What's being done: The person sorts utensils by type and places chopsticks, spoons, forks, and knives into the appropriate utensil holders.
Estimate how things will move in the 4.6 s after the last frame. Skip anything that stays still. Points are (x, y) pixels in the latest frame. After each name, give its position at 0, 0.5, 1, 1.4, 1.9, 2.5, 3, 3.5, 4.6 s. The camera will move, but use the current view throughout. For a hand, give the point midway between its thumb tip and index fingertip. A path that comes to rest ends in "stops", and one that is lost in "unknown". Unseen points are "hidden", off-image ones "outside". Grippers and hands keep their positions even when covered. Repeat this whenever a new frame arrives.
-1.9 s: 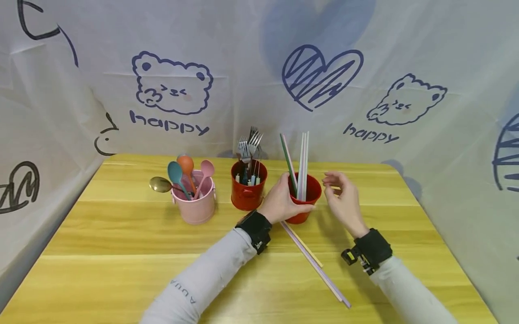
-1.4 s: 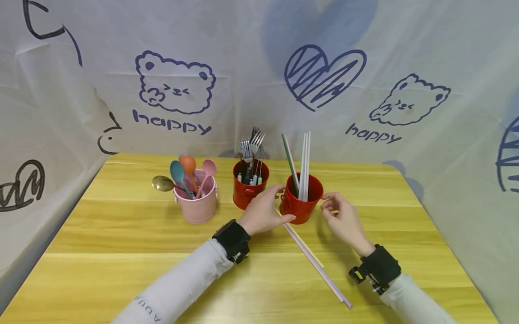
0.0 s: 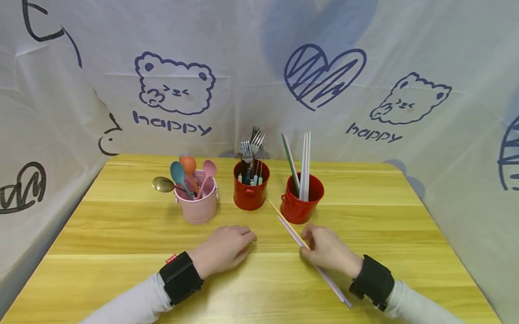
yellow chopstick: (295, 232) (295, 232) (296, 234) (296, 235) (296, 239) (299, 242) (300, 232) (309, 203) (327, 148)
left hand: (251, 241) (241, 245) (249, 241) (252, 237) (251, 238) (250, 237) (250, 231) (265, 223) (288, 194)
right hand: (298, 240) (297, 238) (297, 240) (299, 242) (300, 244) (303, 245) (308, 241) (310, 216) (316, 166)

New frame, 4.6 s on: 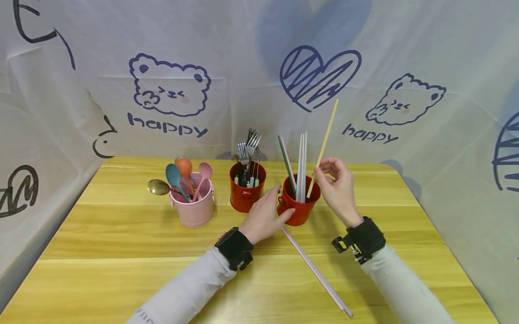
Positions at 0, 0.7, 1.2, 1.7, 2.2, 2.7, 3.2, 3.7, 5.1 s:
yellow chopstick: (323, 149) (306, 169) stops
lavender chopstick: (315, 267) (315, 267) (315, 267) (315, 267) (315, 267) (315, 267) (315, 267) (314, 268) (318, 252)
left hand: (285, 195) (278, 201) (271, 206) (267, 218) (261, 227) (260, 231) (261, 232) (268, 233) (267, 225)
right hand: (313, 167) (314, 180) (313, 191) (308, 211) (306, 239) (301, 257) (304, 259) (305, 260) (308, 245)

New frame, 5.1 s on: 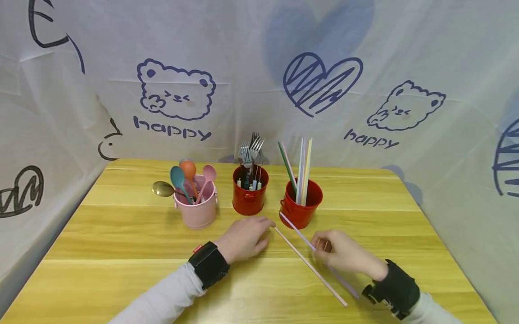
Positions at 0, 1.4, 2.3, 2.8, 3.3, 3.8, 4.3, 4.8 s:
lavender chopstick: (319, 255) (330, 162) (306, 171) stops
left hand: (270, 228) (288, 202) (283, 207) (274, 216) (265, 224) (259, 231) (259, 241) (261, 242)
right hand: (310, 248) (324, 159) (305, 173) (311, 193) (306, 219) (303, 238) (299, 251) (303, 259)

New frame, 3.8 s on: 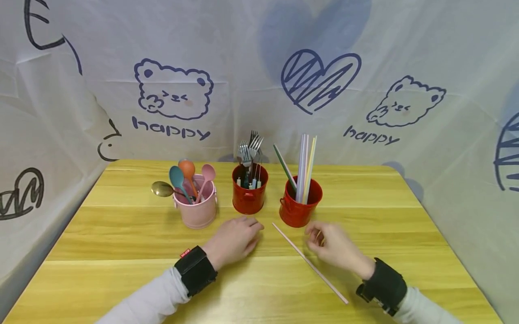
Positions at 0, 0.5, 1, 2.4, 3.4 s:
pale pink chopstick: (311, 264) (311, 264) (310, 263) (314, 233) (334, 144)
left hand: (259, 230) (259, 239) (261, 241) (269, 222) (289, 197)
right hand: (304, 236) (299, 249) (303, 257) (309, 231) (323, 156)

